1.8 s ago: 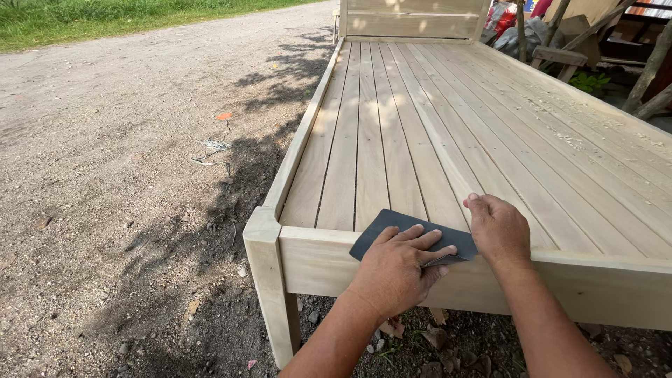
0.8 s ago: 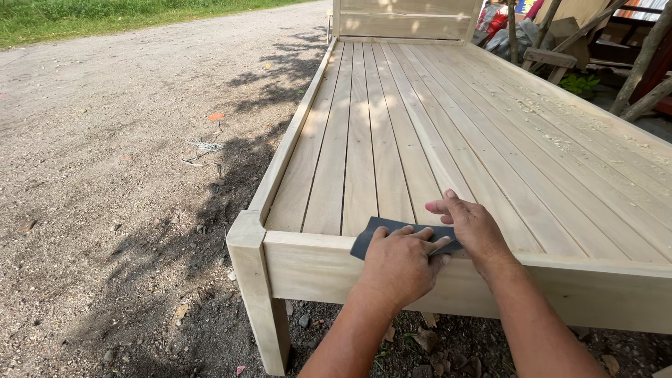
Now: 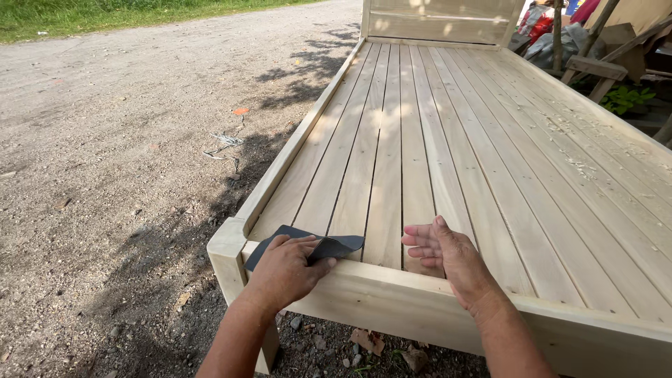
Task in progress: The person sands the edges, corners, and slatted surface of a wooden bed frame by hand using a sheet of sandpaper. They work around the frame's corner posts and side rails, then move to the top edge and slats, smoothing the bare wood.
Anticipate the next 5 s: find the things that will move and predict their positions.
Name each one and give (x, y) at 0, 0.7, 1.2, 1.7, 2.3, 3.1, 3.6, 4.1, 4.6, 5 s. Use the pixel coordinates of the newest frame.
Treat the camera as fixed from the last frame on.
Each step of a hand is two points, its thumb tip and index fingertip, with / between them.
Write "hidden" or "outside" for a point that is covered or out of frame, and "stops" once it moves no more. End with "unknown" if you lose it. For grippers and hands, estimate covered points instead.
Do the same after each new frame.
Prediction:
dark gray sandpaper sheet: (302, 247) (366, 260) (285, 245) (286, 248) (305, 249) (387, 238) (413, 217) (424, 271) (443, 268) (572, 291)
left hand: (342, 260)/(333, 254) (397, 280)/(368, 286) (328, 244)/(317, 241) (322, 250)/(320, 229) (354, 255)/(352, 235) (413, 240)/(410, 234) (370, 203)/(371, 210) (346, 228)/(339, 235) (348, 225)/(338, 235) (356, 227)/(344, 236)
right hand: (440, 216)/(409, 230) (415, 215)/(399, 232) (421, 214)/(400, 230) (451, 213)/(428, 223) (472, 218)/(450, 222) (469, 223)/(459, 221) (466, 219)/(441, 208) (395, 308)/(398, 258) (405, 299)/(417, 265) (513, 290)/(529, 279)

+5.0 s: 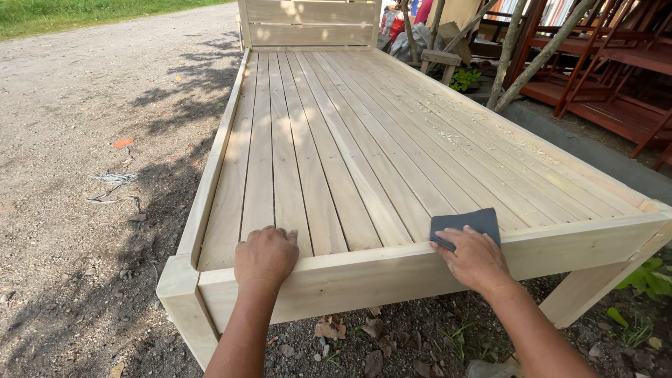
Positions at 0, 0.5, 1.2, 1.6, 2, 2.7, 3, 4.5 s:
dark gray sandpaper sheet: (465, 232) (461, 233) (436, 237) (419, 241) (380, 241) (347, 240) (501, 229) (353, 240)
left hand: (294, 231)/(283, 244) (290, 231)/(279, 244) (284, 236)/(283, 239) (275, 241)/(277, 241) (286, 235)/(278, 240) (275, 243)/(276, 240) (281, 241)/(277, 238) (285, 236)/(277, 235)
right hand: (429, 245)/(437, 233) (423, 255)/(438, 219) (406, 252)/(408, 228) (400, 263)/(396, 239) (365, 261)/(364, 245) (337, 262)/(335, 247) (472, 226)/(480, 216) (331, 266)/(332, 248)

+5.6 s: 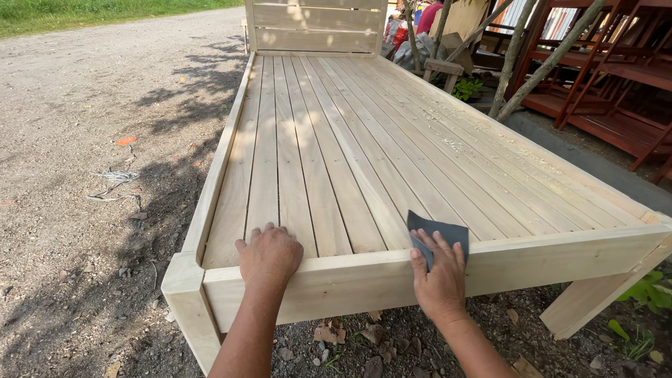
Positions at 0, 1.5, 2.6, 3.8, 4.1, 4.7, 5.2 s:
dark gray sandpaper sheet: (438, 240) (356, 269) (361, 244) (474, 244) (437, 251) (452, 245) (503, 246)
left hand: (285, 242)/(282, 246) (224, 224)/(224, 224) (214, 220)/(214, 206) (337, 248)/(329, 222) stops
right hand: (412, 249)/(414, 232) (357, 291)/(329, 272) (331, 274)/(328, 241) (455, 243)/(459, 230) (425, 260)/(428, 245) (431, 247)/(434, 233) (483, 248)/(486, 232)

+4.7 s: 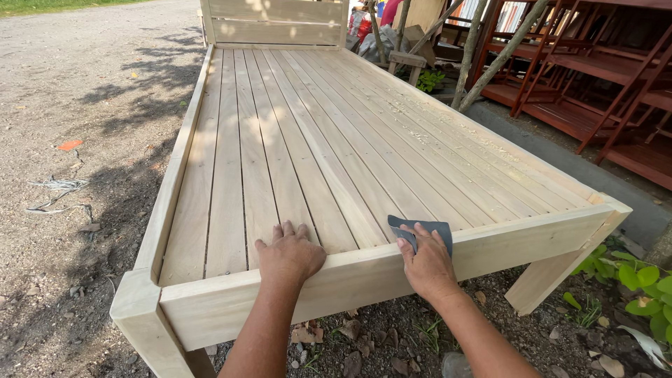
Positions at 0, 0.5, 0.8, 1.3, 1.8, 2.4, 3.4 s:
dark gray sandpaper sheet: (422, 236) (469, 234) (415, 236) (453, 228) (491, 225) (490, 227) (522, 219)
left hand: (309, 249)/(300, 225) (309, 249)/(299, 224) (308, 250)/(300, 225) (303, 248)/(298, 228) (298, 248)/(294, 228) (330, 241)/(316, 224) (396, 222)/(371, 208)
right hand: (402, 240)/(405, 225) (451, 237)/(453, 222) (394, 257)/(394, 238) (424, 243)/(434, 220) (463, 229)/(469, 212) (467, 224)/(470, 216) (505, 216)/(505, 219)

